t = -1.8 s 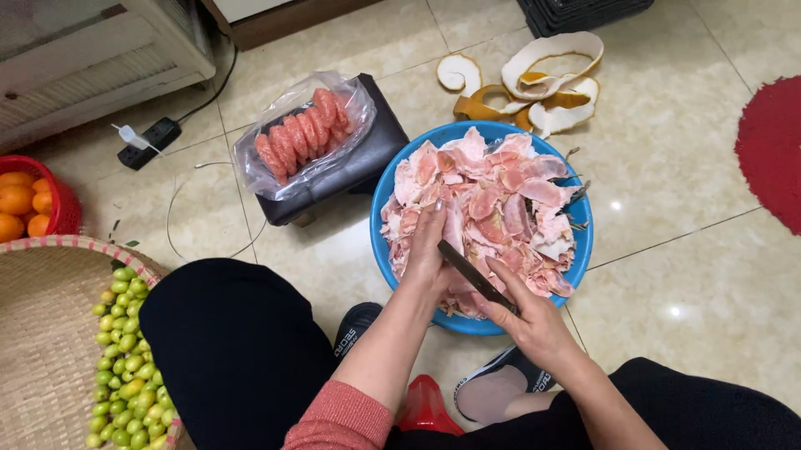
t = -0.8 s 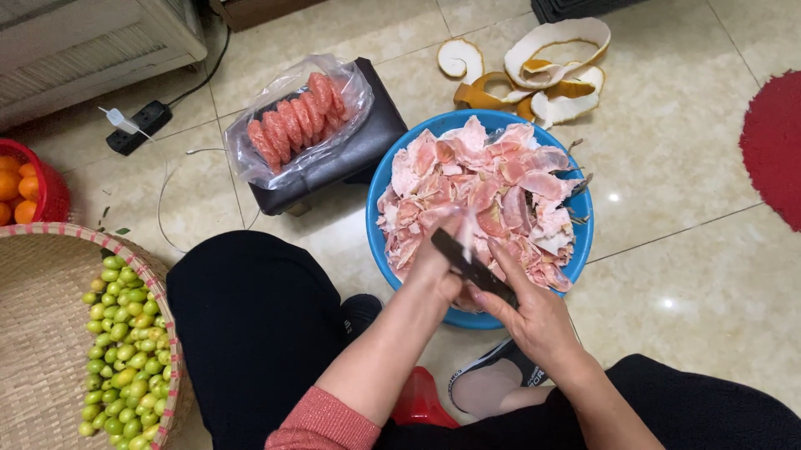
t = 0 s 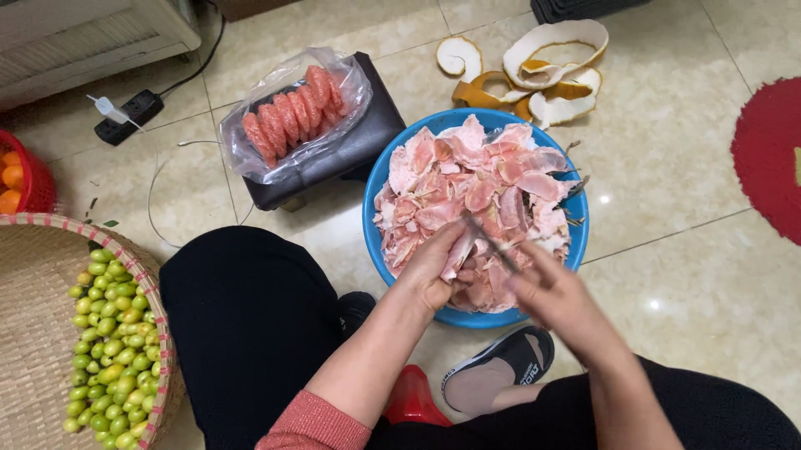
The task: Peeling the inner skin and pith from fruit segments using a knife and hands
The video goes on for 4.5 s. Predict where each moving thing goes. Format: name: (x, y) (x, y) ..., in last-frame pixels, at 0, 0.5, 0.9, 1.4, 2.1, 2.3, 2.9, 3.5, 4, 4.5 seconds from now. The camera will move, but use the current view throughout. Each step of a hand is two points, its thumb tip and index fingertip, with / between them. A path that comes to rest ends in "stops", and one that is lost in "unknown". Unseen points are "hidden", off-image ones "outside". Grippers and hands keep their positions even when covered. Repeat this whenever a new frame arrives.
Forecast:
knife with wooden handle: (497, 251) (477, 278) (468, 265) (540, 279) (491, 265) (482, 272) hidden hidden (488, 280) (488, 280)
pink pomelo segment: (458, 254) (451, 229) (460, 243) (464, 255) (464, 267) (451, 252) (471, 246) (480, 233) (476, 245) (476, 246)
left hand: (463, 220)/(457, 231) (439, 207)/(450, 205) (458, 210)/(456, 224) (468, 224)/(470, 227) (477, 230)/(478, 240) (453, 218)/(448, 230) (457, 212)/(455, 222) (487, 242)/(475, 208) (488, 255)/(477, 214) (477, 261)/(474, 222)
right hand: (510, 283)/(514, 242) (482, 307)/(484, 256) (471, 296)/(470, 251) (537, 249)/(530, 213) (478, 276)/(488, 269) (477, 280)/(483, 252) (485, 260)/(482, 247) (488, 259)/(497, 240) (490, 253)/(490, 244) (494, 256)/(495, 243)

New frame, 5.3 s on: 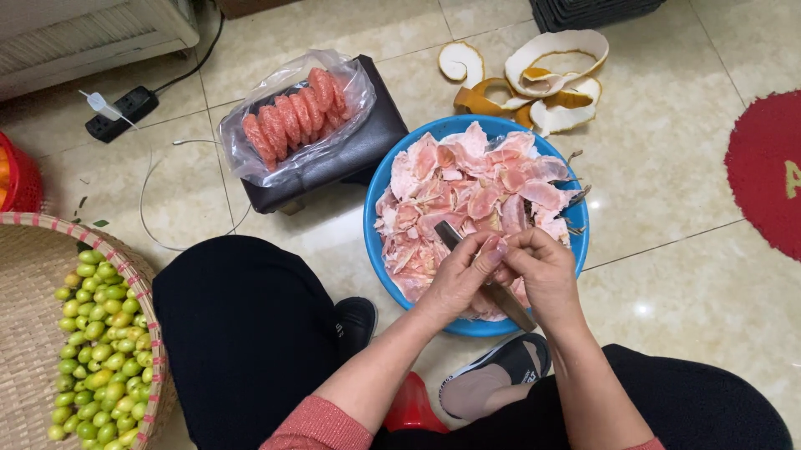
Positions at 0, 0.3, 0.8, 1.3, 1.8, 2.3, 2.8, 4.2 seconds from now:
pink pomelo segment: (493, 255) (482, 253) (448, 233) (450, 243) (454, 252) (470, 265) (472, 269) (511, 251)
left hand: (504, 255)/(506, 241) (471, 232)/(484, 221) (447, 216)/(447, 195) (436, 223)/(438, 208) (438, 217)/(440, 209) (470, 227)/(471, 235) (471, 233)/(475, 232) (502, 259)/(491, 231)
right hand: (505, 250)/(505, 249) (506, 250)/(507, 253) (476, 259)/(474, 262) (474, 273)/(476, 270) (492, 261)/(491, 240) (517, 244)/(519, 242) (504, 248)/(506, 237) (542, 241)/(546, 235)

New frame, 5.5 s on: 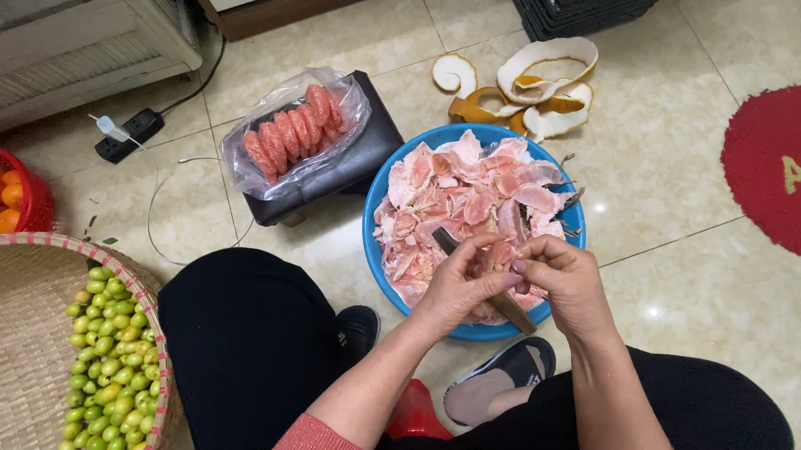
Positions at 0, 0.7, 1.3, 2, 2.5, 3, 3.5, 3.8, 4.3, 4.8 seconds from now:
pink pomelo segment: (496, 261) (491, 263) (443, 246) (446, 251) (461, 262) (463, 277) (452, 265) (458, 268) (455, 271) (465, 260)
left hand: (518, 282)/(503, 235) (497, 261)/(499, 242) (413, 206)/(444, 215) (442, 221)/(449, 224) (460, 225)/(463, 238) (470, 240)/(474, 250) (448, 225)/(458, 231) (458, 226)/(460, 233) (457, 234)/(463, 240) (454, 228)/(474, 225)
right hand: (514, 265)/(516, 256) (515, 265)/(515, 257) (519, 265)/(511, 258) (471, 268)/(483, 276) (500, 252)/(508, 260) (556, 231)/(560, 236) (476, 287)/(474, 265) (476, 278)/(478, 275) (525, 237)/(536, 242) (486, 260)/(490, 249)

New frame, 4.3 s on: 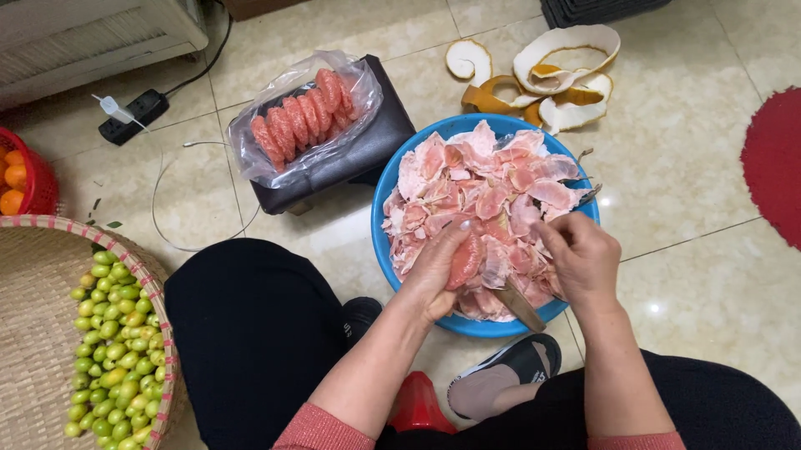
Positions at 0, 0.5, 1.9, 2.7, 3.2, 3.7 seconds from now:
pink pomelo segment: (464, 260) (475, 250) (485, 252) stops
left hand: (468, 222)/(474, 229) (466, 216)/(485, 214) (486, 235)/(479, 214) (481, 231)/(479, 214) (476, 229)/(476, 212) (490, 234)/(476, 209)
right hand: (536, 228)/(547, 233) (496, 250)/(500, 239) (508, 246)/(511, 233) (503, 253)/(502, 246) (502, 248)/(500, 237) (496, 256)/(504, 242)

